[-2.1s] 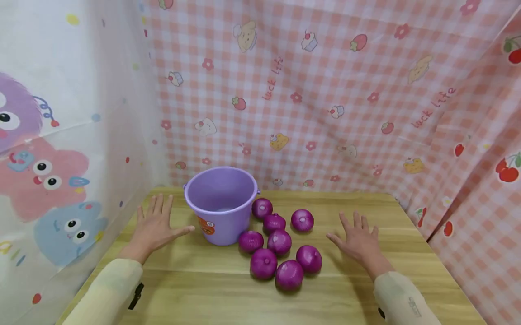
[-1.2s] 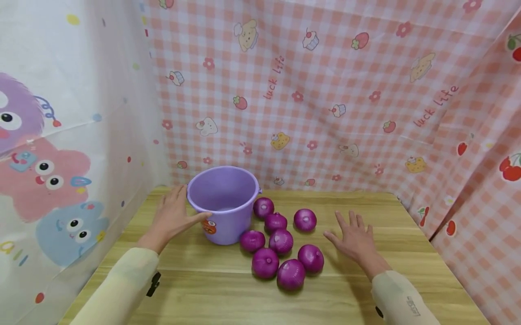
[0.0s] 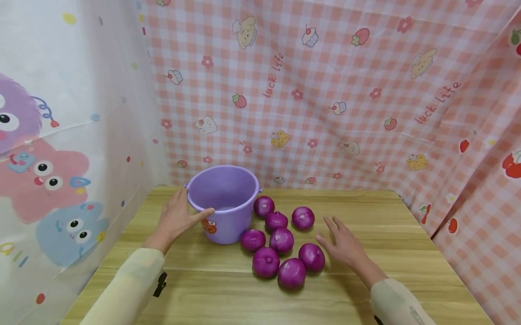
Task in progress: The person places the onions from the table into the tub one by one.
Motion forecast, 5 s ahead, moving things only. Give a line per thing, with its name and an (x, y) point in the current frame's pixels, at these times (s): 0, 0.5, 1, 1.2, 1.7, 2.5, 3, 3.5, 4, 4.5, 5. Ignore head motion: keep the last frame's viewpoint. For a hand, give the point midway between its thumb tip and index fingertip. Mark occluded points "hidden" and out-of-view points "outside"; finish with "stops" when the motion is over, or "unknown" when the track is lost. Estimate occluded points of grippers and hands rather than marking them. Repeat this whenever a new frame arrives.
purple onion: (312, 257) (312, 257) (312, 257) (312, 257) (311, 257) (312, 252) (312, 241) (310, 229) (297, 214) (282, 199) (266, 187)
right hand: (317, 223) (312, 232) (311, 240) (309, 245) (308, 251) (307, 247) (307, 235) (305, 224) (293, 209) (279, 196) (262, 184)

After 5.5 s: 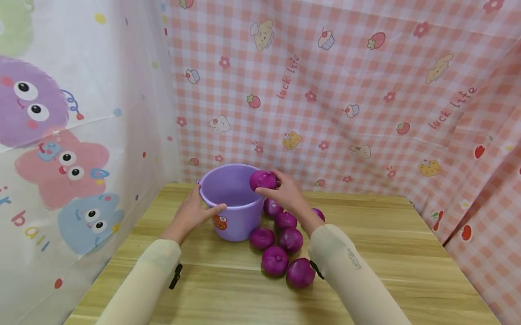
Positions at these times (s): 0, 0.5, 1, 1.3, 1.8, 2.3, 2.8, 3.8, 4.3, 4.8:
purple onion: (263, 181) (249, 181) (242, 183) (240, 188) (239, 203) stops
right hand: (262, 178) (246, 178) (241, 180) (241, 180) (242, 180) (243, 180) (243, 181) (282, 174) (302, 181) (315, 199)

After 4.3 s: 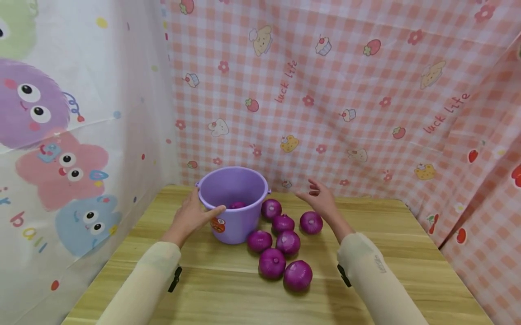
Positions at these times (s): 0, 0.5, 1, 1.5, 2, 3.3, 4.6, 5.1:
purple onion: (311, 223) (311, 223) (311, 223) (310, 222) (310, 222) (312, 214) (302, 195) (290, 186)
right hand: (299, 183) (312, 201) (312, 213) (308, 216) (308, 217) (307, 210) (297, 190) (286, 183)

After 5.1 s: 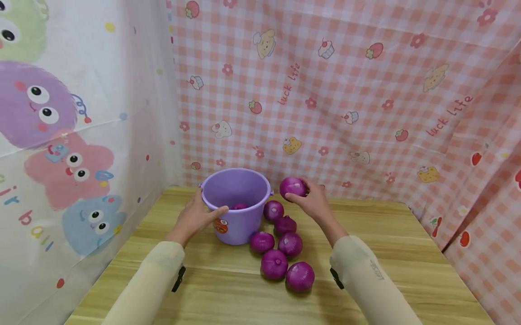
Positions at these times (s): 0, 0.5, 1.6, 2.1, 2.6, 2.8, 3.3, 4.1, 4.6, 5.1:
purple onion: (293, 188) (280, 184) (247, 187) (233, 205) hidden hidden hidden hidden hidden hidden
right hand: (288, 184) (278, 180) (246, 183) (246, 186) (248, 186) (250, 187) (261, 195) (292, 221) (305, 241) (307, 256)

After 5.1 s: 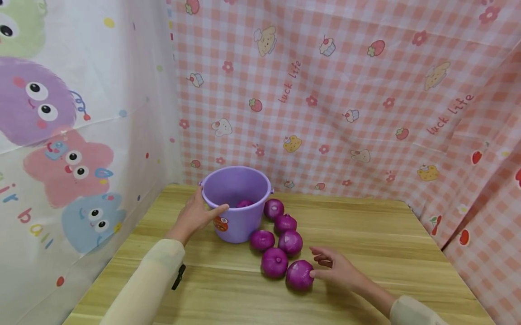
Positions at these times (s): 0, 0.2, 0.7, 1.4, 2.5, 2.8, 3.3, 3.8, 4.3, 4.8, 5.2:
purple onion: (300, 275) (300, 275) (300, 276) (300, 276) (303, 268) (303, 263) (300, 254) (298, 243) (295, 233) (287, 221) (280, 208)
right hand: (307, 254) (304, 258) (301, 261) (299, 264) (302, 256) (303, 252) (300, 244) (299, 233) (296, 225) (290, 214) (285, 200)

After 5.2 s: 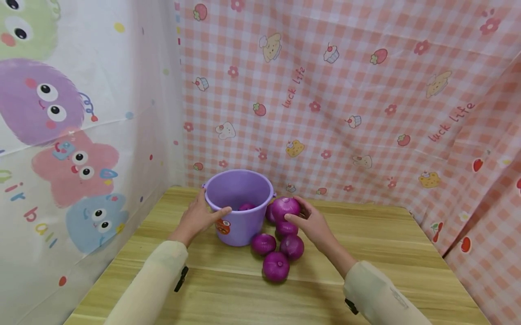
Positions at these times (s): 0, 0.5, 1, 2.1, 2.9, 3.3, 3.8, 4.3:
purple onion: (285, 210) (275, 192) (265, 186) hidden hidden hidden hidden hidden
right hand: (287, 203) (278, 187) (267, 181) (262, 184) (275, 187) (283, 198) (296, 218) (297, 234)

